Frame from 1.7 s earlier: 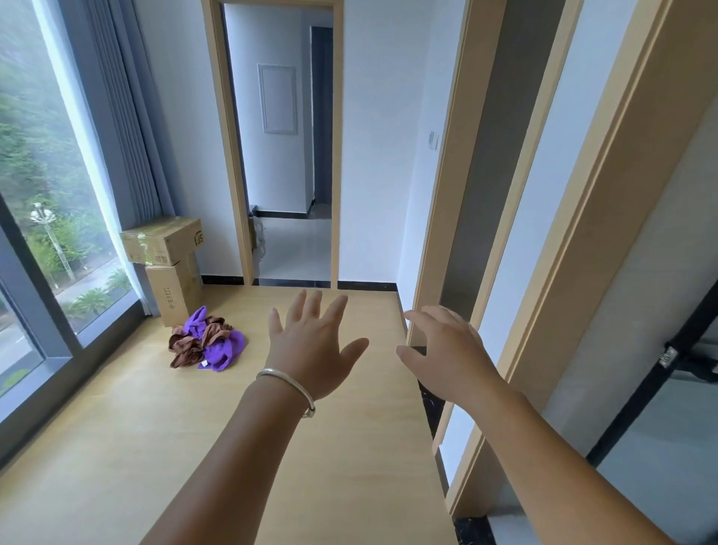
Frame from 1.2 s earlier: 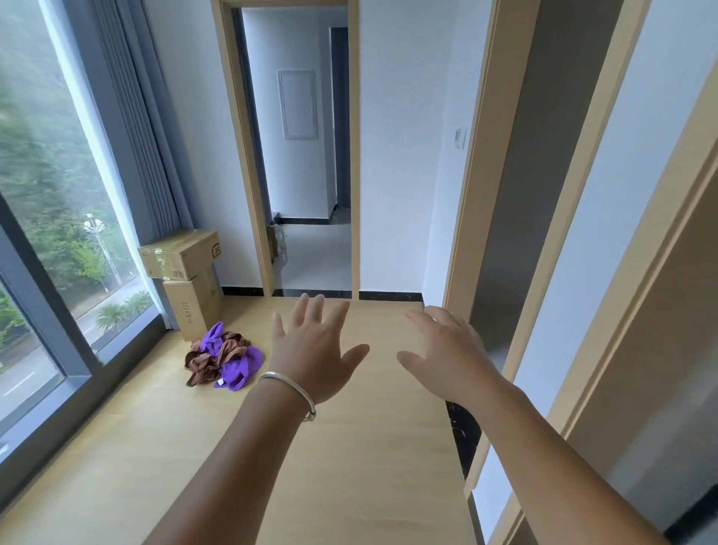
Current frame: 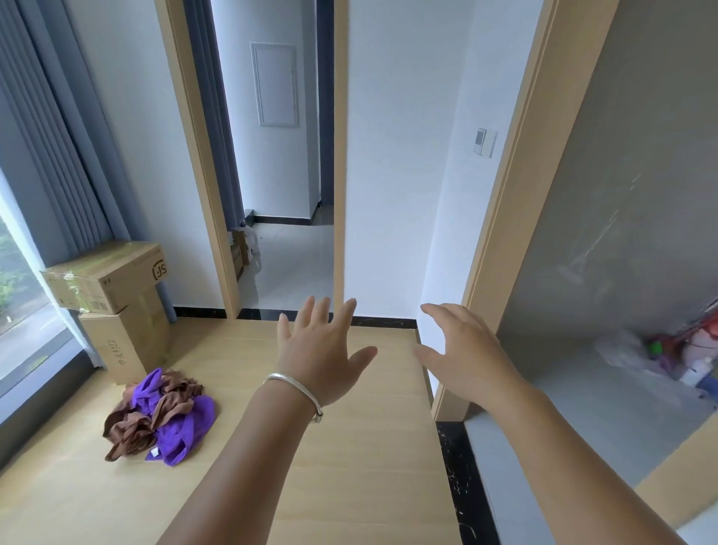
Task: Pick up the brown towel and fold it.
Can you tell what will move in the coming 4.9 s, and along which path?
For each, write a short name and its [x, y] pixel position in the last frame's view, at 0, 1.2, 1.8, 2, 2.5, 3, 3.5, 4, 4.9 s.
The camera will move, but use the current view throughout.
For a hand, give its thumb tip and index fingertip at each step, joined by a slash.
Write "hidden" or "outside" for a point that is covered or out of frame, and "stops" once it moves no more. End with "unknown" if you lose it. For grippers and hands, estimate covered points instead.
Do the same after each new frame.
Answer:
left hand: [375, 340]/[353, 293] [395, 227]/[382, 209] [344, 201]/[332, 189] [311, 202]/[297, 191] [230, 226]/[208, 222] [190, 267]/[164, 268] [160, 340]/[136, 347] [166, 407]/[152, 419] [147, 396]/[147, 396]
right hand: [416, 340]/[422, 300] [413, 228]/[415, 215] [359, 197]/[358, 188] [326, 199]/[323, 190] [242, 218]/[231, 211] [204, 250]/[188, 247] [172, 313]/[152, 314] [163, 388]/[147, 395] [134, 386]/[133, 387]

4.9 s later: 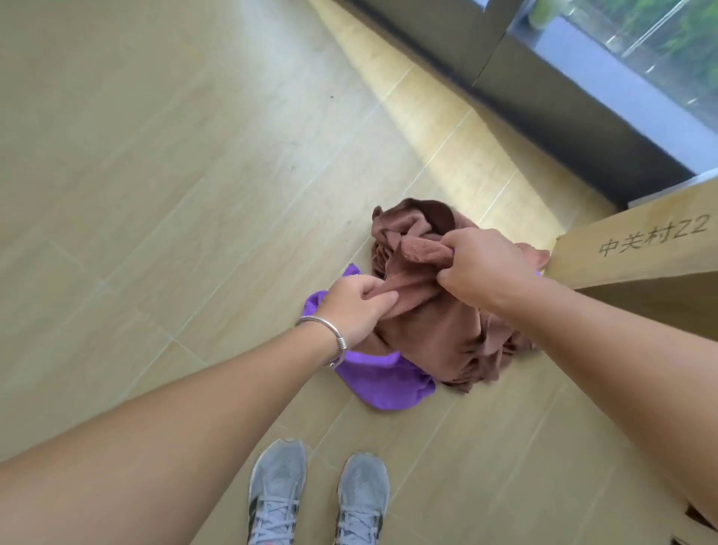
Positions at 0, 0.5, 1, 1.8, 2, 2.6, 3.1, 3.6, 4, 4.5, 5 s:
brown towel: [432, 315] [353, 189] outside outside outside outside outside hidden outside [226, 512] [214, 493]
left hand: [393, 299]/[397, 299] outside/[44, 47] unknown

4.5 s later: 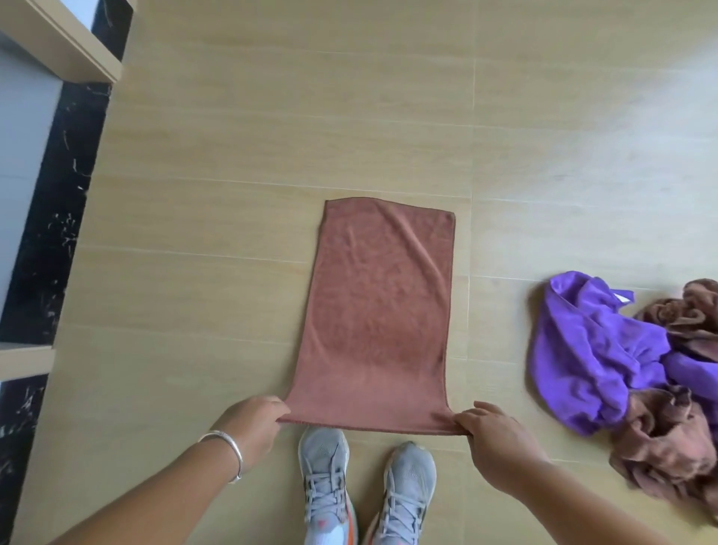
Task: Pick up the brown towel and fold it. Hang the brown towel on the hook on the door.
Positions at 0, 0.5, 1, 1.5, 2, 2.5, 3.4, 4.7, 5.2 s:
brown towel: [379, 320] [383, 295] [385, 271] [383, 272] [385, 253] [387, 249] [366, 276] hidden hidden
left hand: [278, 415]/[289, 410] [313, 276]/[312, 275] [333, 188]/[330, 192] [360, 269]/[363, 239] [353, 282]/[357, 253] [327, 301]/[337, 282] [226, 213]/[240, 210] unknown
right hand: [472, 426]/[445, 409] [463, 300]/[462, 306] [458, 210]/[457, 219] [407, 270]/[413, 245] [402, 287]/[405, 261] [431, 312]/[425, 292] [519, 242]/[497, 241] unknown

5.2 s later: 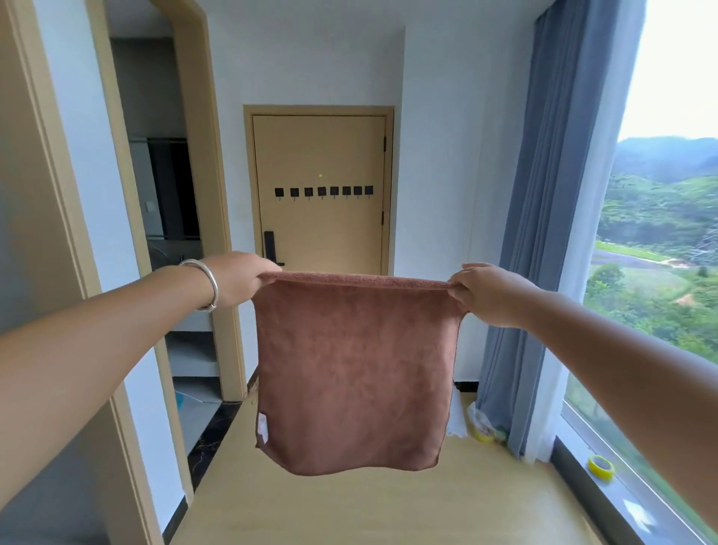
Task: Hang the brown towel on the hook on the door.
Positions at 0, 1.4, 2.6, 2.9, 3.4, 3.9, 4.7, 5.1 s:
brown towel: [357, 371] [319, 277] [300, 239] [284, 235] [280, 234] [282, 223] [269, 216] [270, 213]
left hand: [266, 272]/[268, 289] [270, 238]/[267, 247] [264, 217]/[262, 224] [253, 218]/[251, 224] [251, 217]/[249, 223] [255, 210]/[255, 213] [251, 202]/[255, 205] unknown
right hand: [449, 284]/[444, 290] [363, 235]/[366, 243] [330, 213]/[331, 219] [315, 213]/[317, 220] [305, 214]/[307, 221] [305, 208]/[306, 214] [294, 201]/[290, 205] [293, 202]/[287, 203]

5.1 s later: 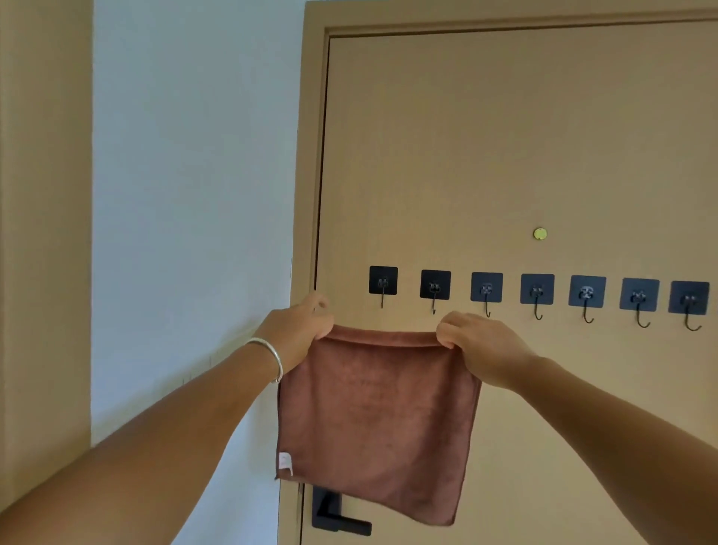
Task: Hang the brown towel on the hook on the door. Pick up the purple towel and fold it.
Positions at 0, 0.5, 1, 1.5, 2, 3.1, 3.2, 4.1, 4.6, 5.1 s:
brown towel: [376, 418] [385, 359] [375, 357] [371, 372] [373, 398] hidden hidden hidden hidden hidden
right hand: [472, 342]/[452, 347] [428, 305]/[408, 290] [405, 332]/[400, 311] [404, 360]/[395, 341] [507, 326]/[496, 309] unknown

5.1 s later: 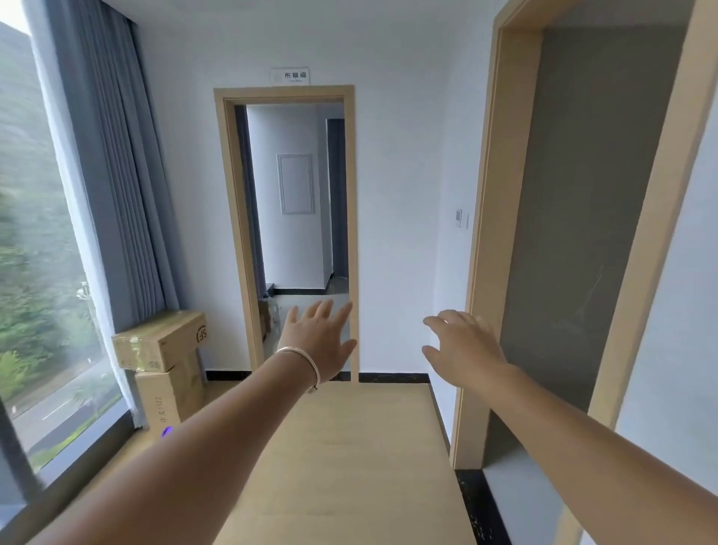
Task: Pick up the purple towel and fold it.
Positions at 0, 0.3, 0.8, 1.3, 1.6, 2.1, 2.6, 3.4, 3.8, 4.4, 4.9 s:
left hand: [356, 335]/[350, 295] [394, 354]/[379, 318] [389, 327]/[378, 303] [369, 294]/[361, 275] [373, 286]/[366, 270] [386, 261]/[378, 248] [377, 256]/[369, 246] [296, 255]/[286, 249] [260, 266]/[246, 260] [234, 288]/[218, 285] [203, 350]/[184, 355]
right hand: [426, 341]/[425, 316] [432, 355]/[433, 330] [413, 326]/[419, 307] [388, 292]/[393, 279] [389, 282]/[393, 272] [399, 260]/[401, 251] [387, 255]/[389, 247] [302, 253]/[298, 247] [264, 261]/[255, 256] [235, 286]/[221, 281] [209, 340]/[193, 341]

